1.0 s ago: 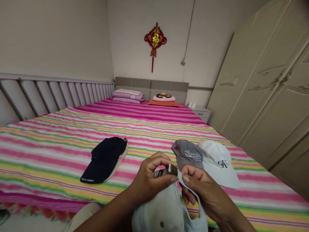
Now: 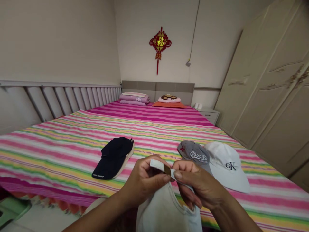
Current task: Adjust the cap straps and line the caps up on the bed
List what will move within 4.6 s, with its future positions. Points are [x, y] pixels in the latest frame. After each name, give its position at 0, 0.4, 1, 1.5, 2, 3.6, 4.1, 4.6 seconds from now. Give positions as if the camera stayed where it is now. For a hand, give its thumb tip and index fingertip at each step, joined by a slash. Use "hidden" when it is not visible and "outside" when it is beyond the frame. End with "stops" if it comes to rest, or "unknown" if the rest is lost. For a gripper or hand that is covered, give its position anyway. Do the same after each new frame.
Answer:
pale blue cap with polo logo: [165, 210] [169, 220] [165, 224] [169, 227] [169, 225] hidden hidden [161, 187]
left hand: [172, 177]/[169, 171] [170, 182]/[172, 179] [166, 178]/[168, 174] [162, 192]/[162, 195] [162, 186]/[162, 194] unknown
right hand: [174, 170]/[175, 180] [175, 177]/[180, 185] [192, 217]/[181, 210] [189, 189]/[189, 203] [187, 187]/[190, 200] unknown

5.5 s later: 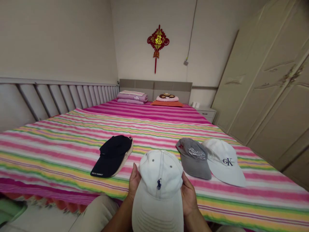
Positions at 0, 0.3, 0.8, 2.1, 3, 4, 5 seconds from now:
pale blue cap with polo logo: [159, 191] [158, 190] [162, 188] [165, 185] [173, 149] [170, 148] [164, 150]
left hand: [139, 163]/[150, 159] [139, 167]/[145, 163] [145, 165]/[156, 162] [147, 190]/[151, 179] [158, 154]/[158, 147] [161, 153]/[161, 151] [103, 178]/[102, 179]
right hand: [178, 170]/[170, 170] [176, 171]/[169, 172] [179, 170]/[169, 169] [180, 173]/[172, 169] [176, 166]/[176, 168] [177, 163]/[178, 167] [169, 186]/[169, 187]

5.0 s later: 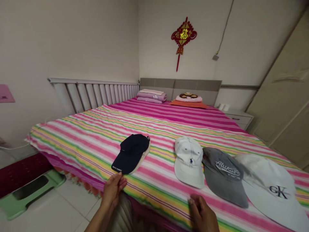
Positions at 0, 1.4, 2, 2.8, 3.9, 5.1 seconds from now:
dark navy baseball cap: [131, 153] [169, 197] [175, 208] outside outside outside
left hand: [122, 173]/[121, 174] [145, 186]/[156, 187] [147, 184]/[147, 183] [162, 198]/[164, 190] [185, 196]/[185, 189] [188, 206]/[189, 191]
right hand: [189, 200]/[190, 200] [188, 177]/[182, 172] [204, 219]/[197, 195] outside [200, 199]/[199, 208] [196, 198]/[200, 210]

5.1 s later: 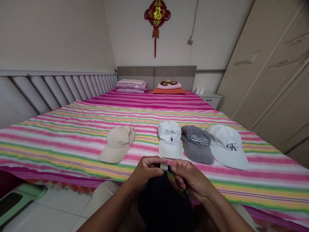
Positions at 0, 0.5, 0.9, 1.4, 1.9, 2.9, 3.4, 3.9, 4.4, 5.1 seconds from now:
left hand: [165, 173]/[166, 162] [163, 170]/[164, 160] [163, 170]/[165, 161] [164, 170]/[166, 161] [165, 169]/[168, 160] [164, 173]/[164, 163] [165, 172]/[164, 163] [165, 173]/[163, 164] [162, 174]/[160, 165] [161, 172]/[159, 163]
right hand: [171, 165]/[175, 173] [169, 165]/[172, 171] [168, 166]/[171, 171] [170, 166]/[171, 170] [169, 164]/[171, 171] [167, 171]/[169, 172] [167, 170]/[173, 170] [167, 171]/[170, 177] [167, 171]/[168, 172] [167, 172]/[170, 179]

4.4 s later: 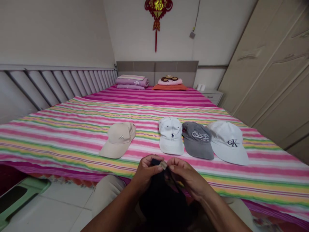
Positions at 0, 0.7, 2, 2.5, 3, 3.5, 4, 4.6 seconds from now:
dark navy baseball cap: [164, 200] [164, 197] [167, 200] [167, 201] [168, 201] [168, 201] [168, 201] [166, 190]
left hand: [163, 168]/[161, 160] [162, 167]/[160, 159] [161, 156]/[164, 168] [165, 168]/[163, 171] [165, 168]/[161, 170] [165, 168]/[162, 171] [165, 170]/[164, 172] [158, 155]/[156, 160]
right hand: [169, 166]/[169, 167] [168, 167]/[170, 173] [169, 170]/[171, 173] [167, 165]/[171, 171] [170, 171]/[172, 167] [171, 170]/[173, 167] [172, 170]/[173, 166] [176, 166]/[176, 173]

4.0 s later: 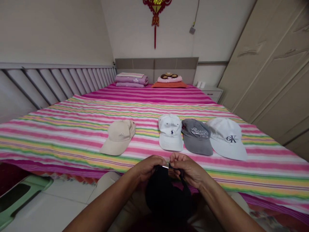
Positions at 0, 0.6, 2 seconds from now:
dark navy baseball cap: [168, 195] [166, 184] [167, 172]
left hand: [165, 165]/[164, 167] [158, 152]/[156, 155] [139, 142]/[148, 144]
right hand: [172, 165]/[172, 161] [176, 161]/[175, 168] unknown

